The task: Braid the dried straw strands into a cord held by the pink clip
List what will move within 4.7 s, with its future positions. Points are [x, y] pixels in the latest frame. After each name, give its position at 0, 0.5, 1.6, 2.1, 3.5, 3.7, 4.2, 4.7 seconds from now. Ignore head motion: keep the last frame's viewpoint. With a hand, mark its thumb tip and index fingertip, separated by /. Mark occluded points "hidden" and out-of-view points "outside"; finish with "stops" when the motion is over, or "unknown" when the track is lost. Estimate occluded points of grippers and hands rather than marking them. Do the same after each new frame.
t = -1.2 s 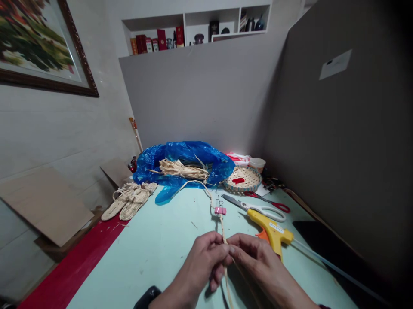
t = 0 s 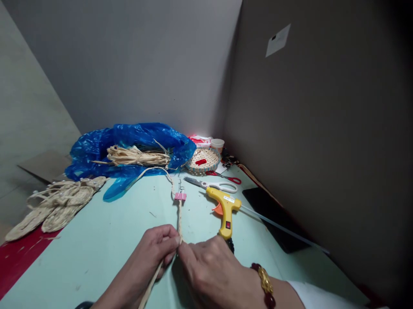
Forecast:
left hand: [184, 236]/[177, 249] [189, 234]/[181, 247] [179, 228]/[178, 237] [186, 243]/[184, 247] [187, 237]/[177, 253] [187, 238]/[181, 254] [181, 248]/[172, 273] unknown
right hand: [189, 267]/[183, 262] [181, 237]/[181, 243] [185, 239]/[177, 254] [185, 243]/[181, 256] [179, 244]/[179, 241] [177, 246]/[178, 256] [184, 237]/[188, 260] [179, 240]/[177, 260]

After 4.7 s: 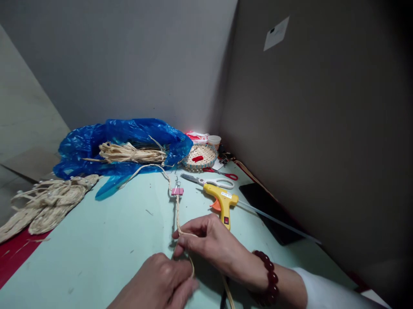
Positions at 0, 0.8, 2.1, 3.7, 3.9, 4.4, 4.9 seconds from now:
right hand: [178, 238]/[175, 258] [183, 244]/[182, 247] [176, 266]/[180, 279] unknown

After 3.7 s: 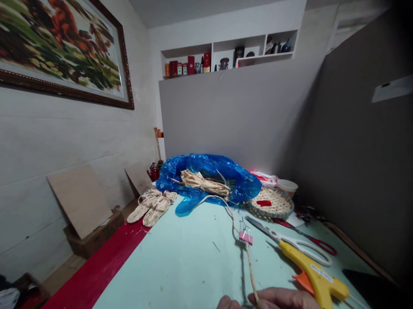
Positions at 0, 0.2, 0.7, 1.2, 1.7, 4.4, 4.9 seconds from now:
braided straw cord: hidden [254, 273] [257, 278] [256, 278] [256, 279] hidden [216, 228]
pink binder clip: [246, 237] [246, 237] [246, 237] [246, 237] [246, 237] [237, 232] [239, 228]

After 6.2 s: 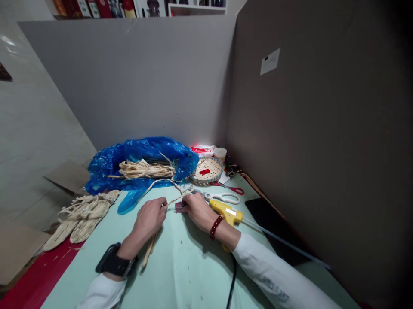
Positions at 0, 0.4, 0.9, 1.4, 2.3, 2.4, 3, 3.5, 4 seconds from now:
braided straw cord: [173, 201] [177, 200] [183, 196] [188, 190] [185, 209] [184, 211] [185, 216] stops
left hand: [164, 206]/[166, 211] [172, 209]/[168, 211] [169, 210]/[172, 212] [174, 213]/[175, 221] [189, 219]/[184, 226] [189, 220]/[185, 225] [184, 225]/[182, 234] [190, 235]/[192, 245] [195, 224]/[190, 228]
right hand: [188, 207]/[185, 211] [189, 207]/[185, 211] [187, 206]/[184, 211] [187, 208]/[182, 209] [186, 220]/[183, 225] [188, 220]/[184, 228] [190, 221]/[189, 229] [189, 222]/[188, 228] [192, 224]/[188, 228]

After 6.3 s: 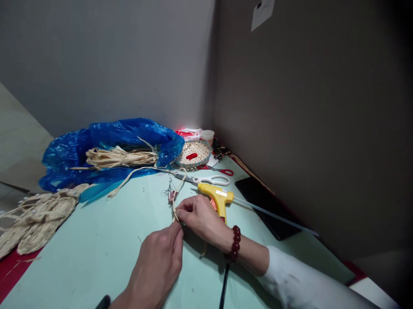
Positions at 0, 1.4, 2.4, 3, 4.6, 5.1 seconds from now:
left hand: [185, 233]/[186, 243] [180, 213]/[175, 223] [178, 217]/[168, 227] [177, 220]/[170, 234] [176, 220]/[173, 229] [176, 220]/[169, 231]
right hand: [182, 214]/[178, 224] [184, 219]/[184, 223] [171, 224]/[177, 224] [179, 216]/[176, 226] [180, 224]/[181, 235] [185, 230]/[185, 236]

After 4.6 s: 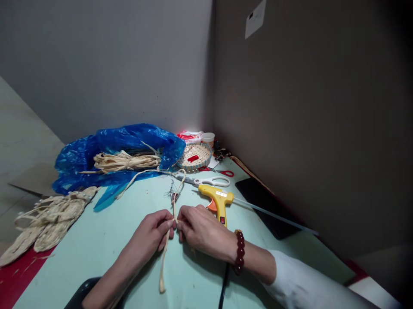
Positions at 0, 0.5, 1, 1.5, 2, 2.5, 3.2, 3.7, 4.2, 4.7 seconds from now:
right hand: [181, 224]/[183, 234] [186, 229]/[186, 235] [175, 219]/[177, 221] [180, 218]/[178, 225] [184, 219]/[179, 227] [184, 219]/[178, 226] [185, 225]/[186, 232] [193, 219]/[192, 231] [182, 234]/[182, 242] [177, 227]/[178, 225]

